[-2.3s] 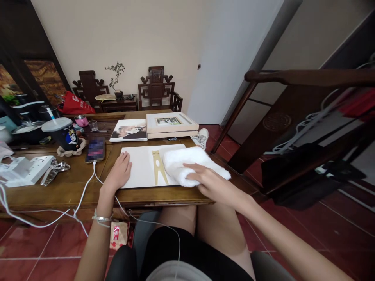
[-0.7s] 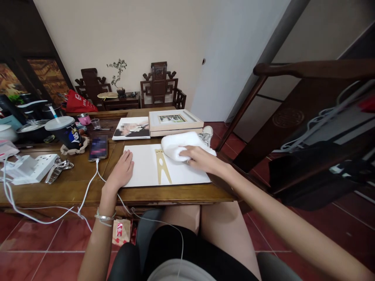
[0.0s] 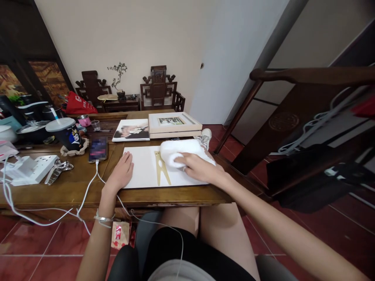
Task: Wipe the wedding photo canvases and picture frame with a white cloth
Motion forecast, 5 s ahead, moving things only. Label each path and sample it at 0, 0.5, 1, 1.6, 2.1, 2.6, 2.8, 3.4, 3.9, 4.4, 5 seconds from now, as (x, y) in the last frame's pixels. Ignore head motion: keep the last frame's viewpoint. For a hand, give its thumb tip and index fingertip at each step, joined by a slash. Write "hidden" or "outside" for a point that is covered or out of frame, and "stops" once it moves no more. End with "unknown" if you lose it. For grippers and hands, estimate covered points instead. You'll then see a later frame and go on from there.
white cloth: (183, 152) (177, 168) (167, 149) (171, 174) (156, 150) (161, 158) (157, 148) (159, 160) (141, 141) (183, 143) (186, 151)
right hand: (189, 167)/(174, 166) (183, 193)/(164, 191) (167, 164)/(153, 162) (173, 200)/(155, 198) (151, 167)/(140, 165) (162, 179)/(148, 176) (151, 165)/(142, 160) (172, 178)/(158, 183) (133, 149)/(127, 152) (187, 157)/(175, 158) (190, 169)/(180, 168)

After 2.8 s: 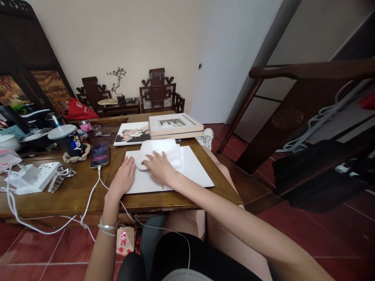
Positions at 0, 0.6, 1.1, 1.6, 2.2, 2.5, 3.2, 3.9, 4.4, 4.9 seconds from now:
white cloth: (159, 151) (162, 164) (142, 145) (185, 145) (189, 153) (184, 145) (190, 155) (207, 185) (182, 143) (201, 177)
right hand: (153, 168)/(144, 164) (175, 181)/(161, 187) (134, 153)/(129, 156) (190, 159)/(178, 161) (194, 171)/(183, 171) (187, 159)/(179, 160) (196, 172)/(186, 174) (230, 219)/(207, 220) (184, 154)/(182, 157) (224, 203)/(205, 204)

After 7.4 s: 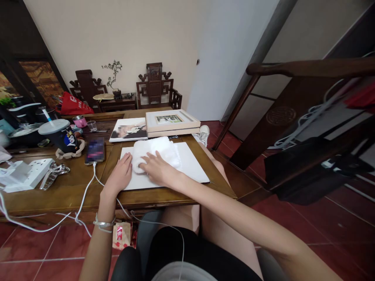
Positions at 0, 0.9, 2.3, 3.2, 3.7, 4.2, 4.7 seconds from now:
white cloth: (155, 151) (149, 154) (162, 140) (187, 152) (180, 145) (189, 159) (179, 143)
left hand: (132, 164)/(133, 155) (125, 152)/(128, 145) (134, 164)/(134, 155) stops
right hand: (150, 169)/(139, 167) (142, 172)/(131, 169) (158, 147)/(157, 150) (196, 168)/(187, 170) (187, 157)/(178, 160) (203, 176)/(190, 178) (187, 157)/(180, 160)

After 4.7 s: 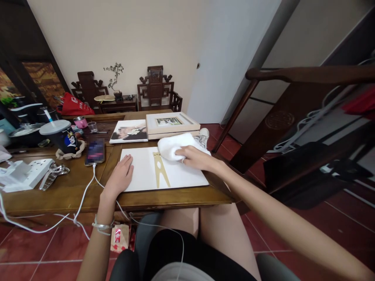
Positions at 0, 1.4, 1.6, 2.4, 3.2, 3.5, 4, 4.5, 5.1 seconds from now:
white cloth: (179, 145) (198, 178) (194, 168) (180, 178) (167, 158) (171, 178) (156, 149) (162, 178) (149, 155)
right hand: (187, 160)/(180, 162) (215, 206)/(196, 207) (207, 192)/(187, 191) (190, 206)/(169, 207) (163, 177)/(151, 174) (173, 208)/(158, 211) (151, 162)/(140, 161) (160, 205)/(146, 204) (141, 172)/(133, 170)

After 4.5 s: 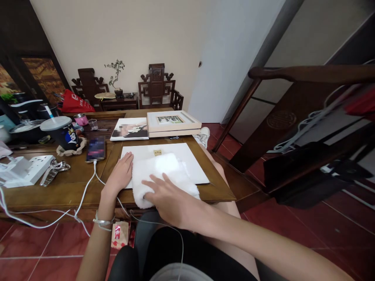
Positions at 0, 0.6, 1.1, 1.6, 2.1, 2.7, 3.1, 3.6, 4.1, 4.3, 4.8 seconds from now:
white cloth: (162, 176) (150, 153) (158, 166) (145, 140) (162, 141) (196, 166) (182, 146) (189, 155) (187, 155) (179, 140) (196, 170)
left hand: (133, 163)/(135, 156) (128, 152)/(130, 145) (133, 157)/(136, 153) (135, 163)/(137, 156) stops
right hand: (160, 202)/(146, 201) (142, 169)/(133, 168) (168, 186)/(157, 194) (138, 150)/(134, 154) (161, 148)/(157, 152) (212, 188)/(198, 191) (191, 159)/(187, 163) (196, 172)/(186, 174) (196, 172)/(187, 176) (183, 153)/(179, 156) (212, 197)/(194, 197)

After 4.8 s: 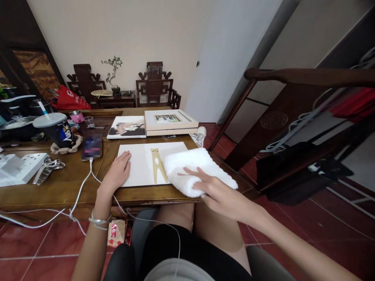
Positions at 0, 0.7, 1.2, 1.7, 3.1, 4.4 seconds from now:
white cloth: (193, 169) (175, 139) (189, 168) (163, 146) (161, 174) (155, 146)
right hand: (208, 195)/(191, 195) (177, 153)/(169, 155) (207, 189)/(187, 190) (162, 161)/(152, 161) (160, 201)/(146, 200) (147, 161)/(139, 157)

